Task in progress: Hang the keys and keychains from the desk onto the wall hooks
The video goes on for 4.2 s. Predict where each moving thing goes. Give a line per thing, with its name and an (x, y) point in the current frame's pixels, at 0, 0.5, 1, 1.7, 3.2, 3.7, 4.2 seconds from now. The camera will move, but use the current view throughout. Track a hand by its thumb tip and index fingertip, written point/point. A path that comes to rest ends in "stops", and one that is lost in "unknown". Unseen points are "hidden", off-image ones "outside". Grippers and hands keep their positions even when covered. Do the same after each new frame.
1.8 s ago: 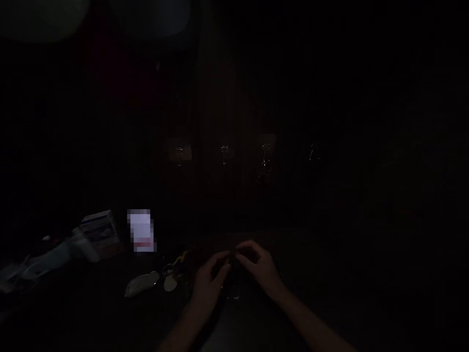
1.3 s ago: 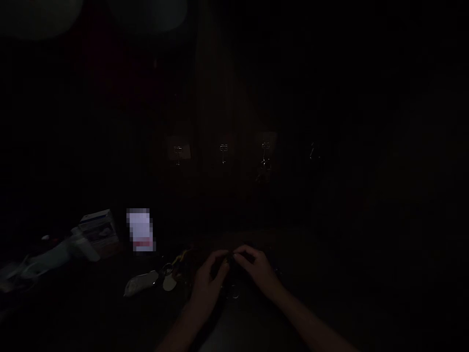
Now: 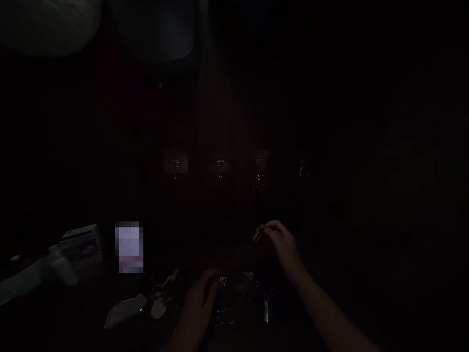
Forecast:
yellow brass keys on a ring: (257, 235) (264, 185) (260, 185) (257, 187) stops
left hand: (217, 280)/(221, 274) (216, 283)/(220, 276) (218, 283)/(225, 279) (219, 286)/(226, 281) (202, 282)/(209, 276) (215, 293)/(221, 280) (219, 292)/(223, 280)
right hand: (263, 225)/(265, 229) (267, 174)/(267, 178) (263, 176)/(264, 181) (264, 223)/(259, 215) (236, 287)/(220, 280) (228, 287)/(226, 288) (226, 275)/(228, 279)

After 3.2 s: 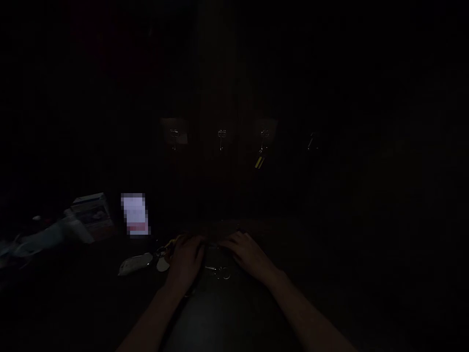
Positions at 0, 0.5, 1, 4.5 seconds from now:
small dull metal key set: hidden (220, 252) (221, 246) (267, 161)
left hand: (202, 246)/(208, 242) (213, 255)/(219, 246) (217, 254)/(221, 246) (195, 253)/(203, 249)
right hand: (233, 252)/(218, 245) (225, 252)/(223, 252) (223, 240)/(225, 244) (267, 170)/(267, 161)

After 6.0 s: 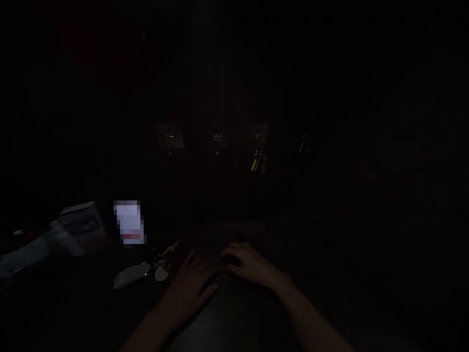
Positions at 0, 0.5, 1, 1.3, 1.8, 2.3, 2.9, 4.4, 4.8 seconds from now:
bunch of silver keys: hidden hidden (215, 255) (220, 250) (214, 256) (211, 259) (217, 252) (262, 163) (260, 166)
left hand: (215, 286)/(226, 269) (208, 271)/(214, 268) (201, 254)/(206, 257) (206, 258)/(210, 263) (209, 263)/(210, 252) (207, 259)/(209, 261) (212, 264)/(216, 248) (207, 258)/(210, 256) (206, 259)/(211, 256)
right hand: (228, 267)/(218, 260) (225, 273)/(212, 261) (222, 253)/(219, 255) (224, 244)/(223, 247) (217, 256)/(213, 257) (215, 259)/(211, 259) (221, 243)/(220, 248) (265, 145)/(268, 150) (262, 150)/(265, 149)

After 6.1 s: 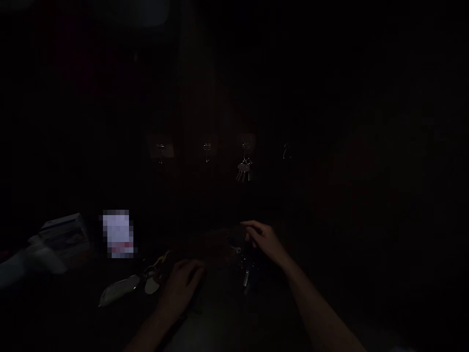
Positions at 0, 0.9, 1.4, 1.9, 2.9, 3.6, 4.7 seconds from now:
dark blue keychain: hidden hidden (236, 248) (211, 261) (210, 259) (272, 196) (283, 172)
left hand: (202, 269)/(206, 269) (189, 261)/(192, 252) (194, 264)/(200, 255) (205, 271)/(209, 265) (201, 260)/(202, 256) (206, 269)/(211, 267) (206, 271)/(210, 268)
right hand: (247, 227)/(240, 225) (230, 248)/(225, 241) (234, 245)/(231, 249) (214, 262)/(212, 268) (214, 260)/(215, 262) (272, 194)/(272, 197) (284, 169)/(283, 170)

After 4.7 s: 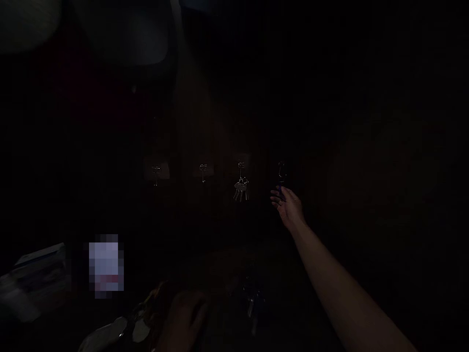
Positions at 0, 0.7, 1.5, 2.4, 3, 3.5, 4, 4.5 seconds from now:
dark blue key fob: hidden hidden hidden hidden (207, 300) (208, 294) (223, 284) (260, 247)
silver key with black fob: hidden hidden hidden (227, 284) (234, 278) stops
left hand: (204, 306)/(209, 302) (205, 305)/(210, 305) (208, 316)/(216, 305) (209, 328)/(219, 309) (197, 300)/(199, 287) (199, 297)/(196, 291) (202, 300)/(202, 287) (209, 314)/(216, 305)
right hand: (280, 187)/(279, 188) (252, 240)/(250, 240) (243, 295)/(235, 283) (239, 279)/(237, 282) (241, 268)/(237, 268) (221, 298)/(211, 284) (227, 276)/(227, 276) (259, 241)/(258, 242)

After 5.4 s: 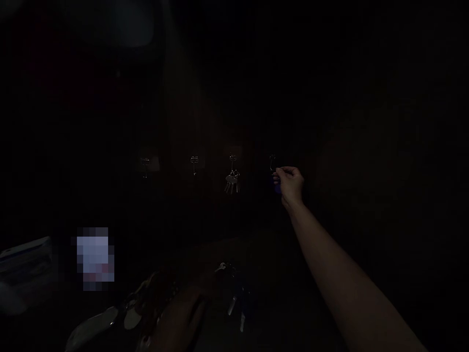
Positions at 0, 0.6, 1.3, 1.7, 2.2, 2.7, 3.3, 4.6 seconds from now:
dark blue key fob: (278, 185) (272, 188) (271, 178) stops
silver key with black fob: (225, 267) (225, 267) (225, 267) (224, 266) (223, 257) (221, 258) (196, 282) (253, 235)
left hand: (205, 303)/(213, 293) (205, 303)/(215, 293) (201, 304)/(213, 293) (196, 301)/(208, 289) (194, 301)/(202, 277) (194, 294)/(198, 275) (192, 286)/(195, 285) (198, 299)/(206, 287)
right hand: (276, 168)/(280, 170) (270, 185)/(275, 182) (244, 231)/(246, 228) (233, 260)/(230, 264) (233, 266)/(227, 263) (222, 253)/(220, 252) (197, 284)/(200, 278) (251, 222)/(249, 224)

